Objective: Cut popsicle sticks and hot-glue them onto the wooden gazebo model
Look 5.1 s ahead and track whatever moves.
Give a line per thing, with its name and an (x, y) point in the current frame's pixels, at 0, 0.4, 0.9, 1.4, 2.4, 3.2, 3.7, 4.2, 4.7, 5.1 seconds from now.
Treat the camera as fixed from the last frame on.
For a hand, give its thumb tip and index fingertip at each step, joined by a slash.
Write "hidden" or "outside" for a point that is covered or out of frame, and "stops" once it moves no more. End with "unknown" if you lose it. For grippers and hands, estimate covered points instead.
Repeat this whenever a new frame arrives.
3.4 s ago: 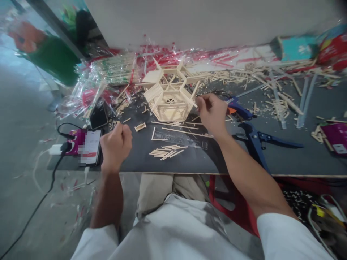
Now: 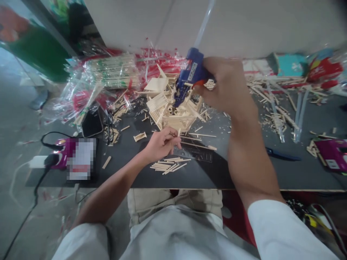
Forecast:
blue hot glue gun: (191, 74) (185, 77) (194, 63) (196, 61) (212, 51) (224, 51) (219, 55) stops
short wooden stick: (179, 134) (179, 133) (179, 133) (179, 132) (177, 128) (168, 114) (169, 112) stops
left hand: (180, 138)/(174, 140) (180, 138)/(175, 140) (181, 139)/(176, 140) (181, 138)/(175, 139) (180, 135)/(176, 135) (173, 122)/(171, 132) (173, 119)/(172, 130) (175, 118)/(172, 129) (176, 116)/(173, 129) (175, 115)/(173, 128)
right hand: (198, 88)/(198, 81) (197, 89)/(193, 84) (201, 80)/(198, 72) (200, 75)/(199, 63) (214, 73)/(211, 55) (222, 71)/(220, 50) (217, 75)/(217, 52) (221, 76)/(220, 50) (220, 78)/(221, 51) (218, 75)/(220, 52)

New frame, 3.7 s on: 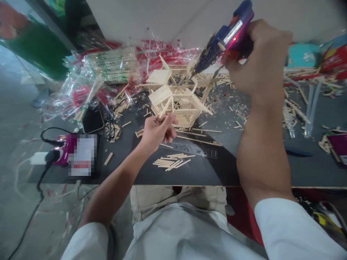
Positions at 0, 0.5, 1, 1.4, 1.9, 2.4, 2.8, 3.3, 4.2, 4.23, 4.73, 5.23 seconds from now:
blue hot glue gun: (230, 38) (232, 39) (230, 40) (230, 40) (251, 42) (257, 60) (252, 62) (249, 62) (250, 70) (250, 70) (251, 71) (253, 33)
left hand: (177, 112)/(176, 125) (179, 111)/(175, 124) (181, 109)/(176, 123) (180, 107)/(176, 123) (170, 136)/(160, 135) (175, 119)/(180, 95) (174, 113)/(176, 97) (176, 100)/(174, 93) (162, 73)/(165, 85) (162, 73)/(164, 85) (163, 78)/(161, 92) (162, 80)/(159, 93)
right hand: (225, 65)/(225, 38) (229, 65)/(228, 36) (227, 67)/(229, 37) (226, 64)/(228, 38) (238, 72)/(249, 55) (242, 81)/(261, 80) (242, 82)/(262, 79) (239, 82)/(262, 78) (240, 85)/(257, 83) (239, 87)/(257, 85) (243, 85)/(260, 86) (243, 62)/(254, 33)

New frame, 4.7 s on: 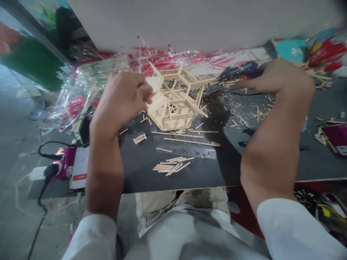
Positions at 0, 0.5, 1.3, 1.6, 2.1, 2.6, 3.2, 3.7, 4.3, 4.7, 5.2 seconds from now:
blue hot glue gun: (242, 72) (238, 38) (190, 70) (189, 71) (187, 72) (186, 74) (188, 70) (195, 57) (193, 57) (202, 50) (232, 97)
left hand: (155, 87)/(154, 100) (154, 89)/(153, 101) (155, 99)/(149, 107) (154, 98)/(150, 106) (154, 98)/(148, 107) (155, 100)/(151, 107) (155, 101)/(150, 108) (154, 100)/(149, 108) (154, 101)/(149, 109) (157, 105)/(149, 114) (147, 110)/(150, 114)
right hand: (235, 86)/(252, 85) (232, 66)/(239, 37) (195, 85)/(196, 78) (194, 86)/(194, 76) (194, 86)/(195, 78) (194, 86)/(197, 82) (195, 82)/(193, 75) (202, 73)/(194, 63) (200, 73)/(192, 62) (205, 69)/(204, 40) (228, 106)/(234, 99)

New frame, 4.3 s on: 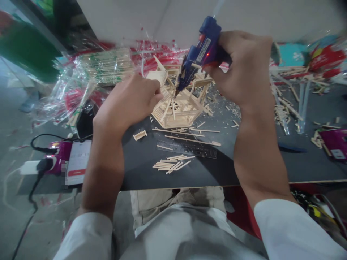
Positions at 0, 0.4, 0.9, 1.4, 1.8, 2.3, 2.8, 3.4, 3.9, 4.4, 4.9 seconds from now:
blue hot glue gun: (202, 51) (211, 44) (236, 96) (225, 110) stops
short wooden stick: hidden hidden hidden (174, 159) (175, 160) (178, 136) (174, 118) (175, 110) stops
left hand: (158, 95)/(152, 105) (161, 99)/(152, 109) (151, 104)/(153, 109) (157, 91)/(167, 99) (146, 84)/(161, 84) (156, 91)/(163, 97) (172, 92)/(173, 91) (174, 96)/(171, 100) (173, 96)/(174, 99) (172, 94)/(172, 98) (171, 93)/(169, 99)
right hand: (208, 68)/(200, 56) (213, 64)/(215, 34) (232, 105)/(238, 99) (180, 157)/(179, 157) (179, 160)/(180, 161) (178, 141)/(183, 141) (178, 115)/(183, 120) (175, 112)/(188, 122) (176, 109)/(187, 121) (174, 113)/(178, 116) (175, 118)/(175, 115)

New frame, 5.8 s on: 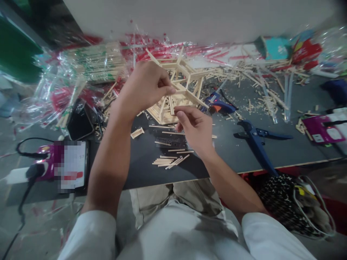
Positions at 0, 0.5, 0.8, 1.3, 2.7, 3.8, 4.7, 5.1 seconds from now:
short wooden stick: (163, 143) (163, 143) (163, 143) (163, 144) (172, 145) stops
left hand: (174, 90)/(170, 95) (138, 47)/(136, 62) (137, 106)/(130, 127) (154, 145)/(156, 146) (162, 145)/(165, 146) (142, 145)/(147, 142) (141, 143)/(146, 150) (141, 142)/(145, 142)
right hand: (178, 110)/(174, 111) (192, 112)/(187, 113) (191, 147)/(185, 141) (202, 143)/(196, 142) (178, 147)/(180, 144) (186, 148)/(185, 150) (204, 144)/(203, 145) (203, 142)/(201, 144)

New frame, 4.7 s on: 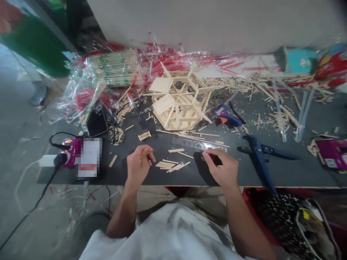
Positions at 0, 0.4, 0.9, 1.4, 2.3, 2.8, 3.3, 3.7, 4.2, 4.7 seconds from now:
blue hot glue gun: (226, 118) (226, 118) (226, 118) (226, 118) (232, 111) (267, 55) (200, 74) (199, 75) stops
short wooden stick: (176, 150) (176, 150) (176, 150) (176, 150) (177, 150) (175, 150) (175, 148) (171, 147) (168, 147) (160, 142)
left hand: (147, 147)/(151, 152) (148, 145)/(151, 145) (146, 142)/(148, 141) (164, 149)/(165, 148) (170, 149)/(172, 152) (171, 150)/(172, 152) (172, 151)/(174, 150) (168, 150)/(168, 150) (165, 151)/(164, 149) (158, 149)/(159, 144)
right hand: (205, 154)/(204, 154) (205, 152)/(203, 153) (203, 157)/(201, 159) (210, 153)/(208, 154) (228, 120)/(234, 113) (245, 79)/(259, 66) (206, 88)/(207, 81) (204, 90)/(203, 81) stops

